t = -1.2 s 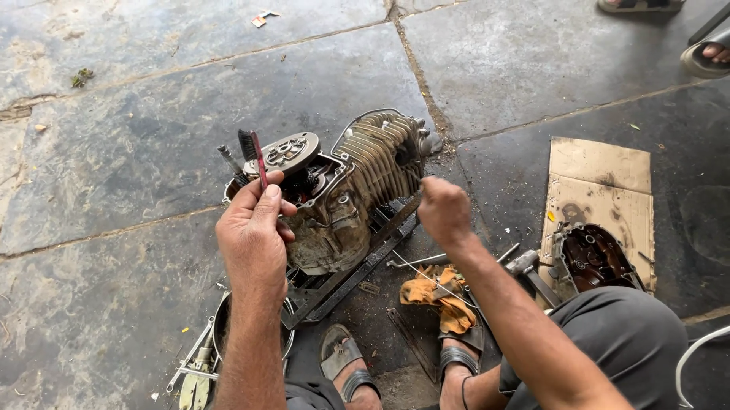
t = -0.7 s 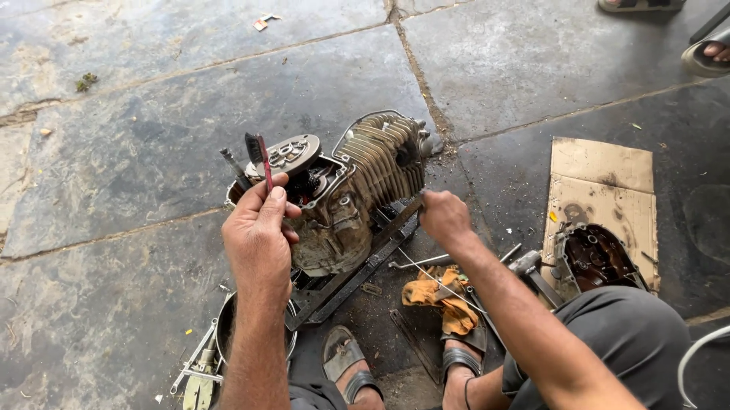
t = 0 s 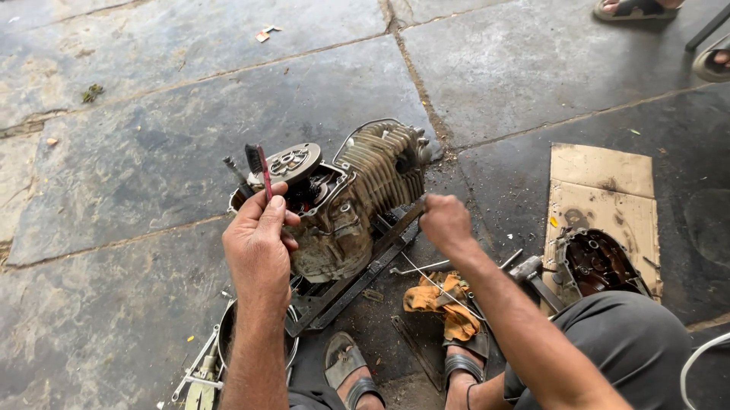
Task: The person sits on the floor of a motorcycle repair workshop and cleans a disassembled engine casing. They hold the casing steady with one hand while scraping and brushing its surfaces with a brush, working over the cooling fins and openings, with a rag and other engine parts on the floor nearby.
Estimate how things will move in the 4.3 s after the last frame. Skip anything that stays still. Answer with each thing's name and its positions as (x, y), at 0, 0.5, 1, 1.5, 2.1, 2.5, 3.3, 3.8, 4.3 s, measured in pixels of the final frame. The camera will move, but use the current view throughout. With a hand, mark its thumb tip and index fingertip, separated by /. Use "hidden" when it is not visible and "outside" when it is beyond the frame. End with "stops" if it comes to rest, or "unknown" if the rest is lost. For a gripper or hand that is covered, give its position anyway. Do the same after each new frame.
red toothbrush with black bristles: (267, 186) (266, 183) (271, 184) (277, 187) (284, 187) (283, 236) (357, 226) (355, 230) (355, 244)
thin flexible metal strip: (436, 284) (437, 273) (435, 282) (429, 284) (427, 290) (422, 309) (427, 325) (450, 310) (434, 301)
left hand: (277, 201)/(284, 186) (277, 200)/(285, 186) (280, 200)/(288, 185) (284, 203)/(292, 189) (290, 203)/(299, 188) (267, 223)/(300, 195) (356, 241)/(353, 224) (355, 243)/(350, 227) (355, 254)/(350, 246)
right hand: (433, 204)/(429, 211) (440, 180)/(439, 197) (435, 181)/(432, 188) (413, 194)/(413, 206) (412, 185)/(409, 183) (433, 257)/(434, 268) (439, 266)/(430, 266) (438, 268)/(425, 278) (437, 285)/(423, 290)

